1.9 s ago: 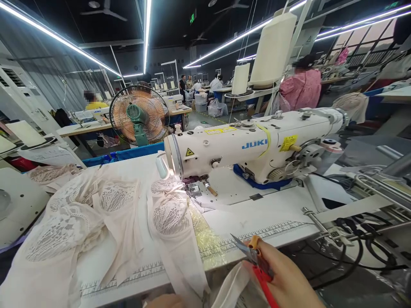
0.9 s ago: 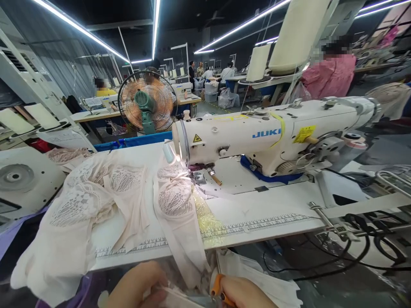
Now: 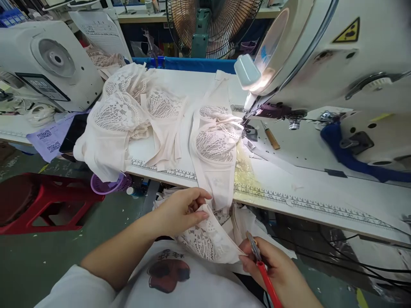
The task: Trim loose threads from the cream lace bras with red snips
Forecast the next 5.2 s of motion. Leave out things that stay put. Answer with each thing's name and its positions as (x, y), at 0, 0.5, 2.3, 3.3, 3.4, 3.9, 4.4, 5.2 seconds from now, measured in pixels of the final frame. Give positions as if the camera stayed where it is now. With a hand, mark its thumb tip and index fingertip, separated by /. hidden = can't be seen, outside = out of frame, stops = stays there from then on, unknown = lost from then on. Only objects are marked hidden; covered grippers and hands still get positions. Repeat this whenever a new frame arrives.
red and orange handled scissors: (262, 267) (268, 262) hidden (253, 227) (254, 227) (253, 232) (252, 224) (259, 212)
cream lace bra: (212, 240) (222, 242) (227, 244) (218, 240) stops
left hand: (206, 214)/(211, 201) (215, 216)/(219, 227) (221, 220)/(227, 232) unknown
right hand: (241, 251)/(246, 262) (250, 251)/(255, 258) unknown

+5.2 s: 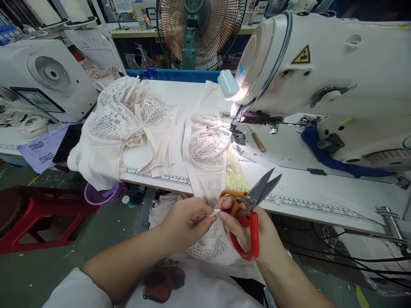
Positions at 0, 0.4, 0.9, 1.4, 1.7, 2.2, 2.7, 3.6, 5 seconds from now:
red and orange handled scissors: (247, 212) (250, 214) (239, 225) (278, 218) (235, 239) (240, 250) (252, 233) (318, 235) (314, 182)
cream lace bra: (212, 242) (213, 243) (210, 241) (213, 219) (205, 225) (196, 222) (196, 220) (199, 201) (213, 225)
left hand: (212, 215)/(209, 227) (215, 217)/(210, 225) (212, 212)/(209, 220) (198, 193)/(197, 195) (198, 201)/(197, 201) (180, 203)/(181, 203) (176, 186)/(175, 186) (157, 160)/(152, 163) (177, 198)/(179, 197)
right hand: (219, 212)/(224, 211) (219, 212)/(227, 214) (213, 222)/(221, 220) (257, 211)/(264, 214) (224, 229)/(215, 219) (222, 233)/(223, 237) (236, 225)/(239, 228) (288, 228)/(288, 222) (275, 199)/(275, 192)

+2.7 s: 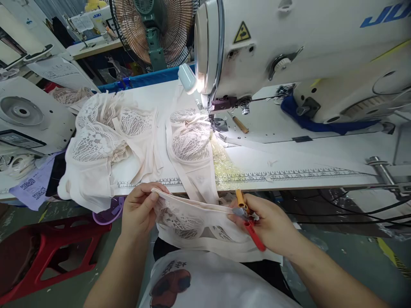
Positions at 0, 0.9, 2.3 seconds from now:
red and orange handled scissors: (247, 218) (306, 206) (291, 154)
cream lace bra: (187, 221) (188, 201) (193, 224)
left hand: (159, 193)/(158, 193) (141, 171)/(138, 175) (152, 207)/(154, 206)
right hand: (230, 215)/(234, 216) (277, 206)/(276, 199) (258, 180)/(257, 174)

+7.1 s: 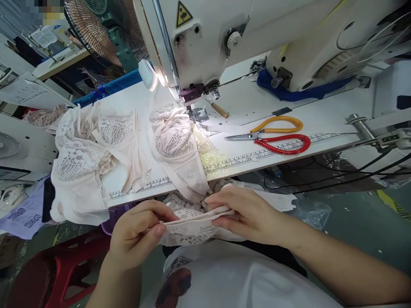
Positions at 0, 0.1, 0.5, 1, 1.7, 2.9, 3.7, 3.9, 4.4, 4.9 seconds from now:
cream lace bra: (191, 228) (190, 231) (191, 230) (191, 226) (193, 224) (189, 222) (193, 220) (192, 220) (211, 226) (203, 228)
left hand: (162, 222)/(162, 239) (163, 221)/(164, 237) (164, 218)/(164, 232) (168, 220)/(170, 224) (168, 216)/(170, 212) (163, 233)/(160, 240) (169, 230)/(161, 225) (167, 226)/(162, 218) (200, 252)/(212, 238) (196, 220)/(204, 219)
right hand: (214, 218)/(206, 207) (214, 222)/(202, 211) (213, 223)/(207, 223) (215, 218)/(211, 219) (218, 217)/(213, 221) (230, 224)/(220, 228) (237, 225)/(222, 230) (235, 226)/(221, 231) (209, 221)/(209, 219) (211, 222)/(211, 224)

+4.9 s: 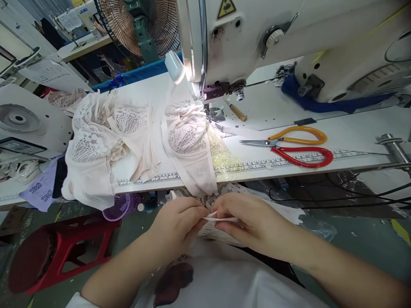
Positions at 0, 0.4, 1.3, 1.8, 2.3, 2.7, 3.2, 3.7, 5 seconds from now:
cream lace bra: (211, 226) (211, 227) (228, 220) (230, 218) (213, 234) (219, 220) (228, 220) (230, 219) (208, 231)
left hand: (204, 217)/(213, 217) (210, 223)/(212, 222) (186, 228)/(192, 233) unknown
right hand: (219, 221)/(219, 223) (220, 221)/(221, 228) (267, 215)/(265, 221) (275, 206)/(282, 193) (262, 219)/(264, 217) (260, 210)/(254, 208) (263, 211)/(258, 210) (269, 217)/(269, 220) (210, 235)/(205, 230)

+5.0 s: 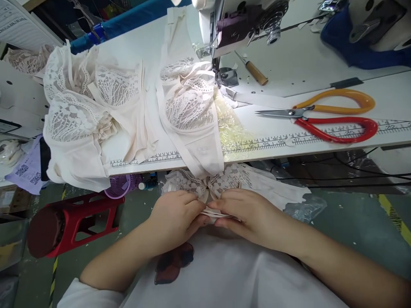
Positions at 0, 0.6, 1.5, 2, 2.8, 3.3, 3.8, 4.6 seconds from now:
cream lace bra: (211, 214) (205, 212) (190, 225) (191, 223) (197, 140) (188, 144) (186, 146) (175, 140)
left hand: (210, 215)/(203, 215) (196, 215)/(187, 211) (168, 210)/(166, 212) (165, 213)/(169, 217) (155, 186)/(158, 188) (169, 181)/(177, 187) (168, 184)/(175, 191) (151, 173)/(156, 180)
right hand: (214, 219)/(208, 213) (220, 210)/(216, 217) (230, 228)/(225, 239) (232, 225)/(221, 231) (216, 162)/(206, 166) (219, 166)/(203, 169) (214, 164)/(206, 167) (209, 152)/(200, 155)

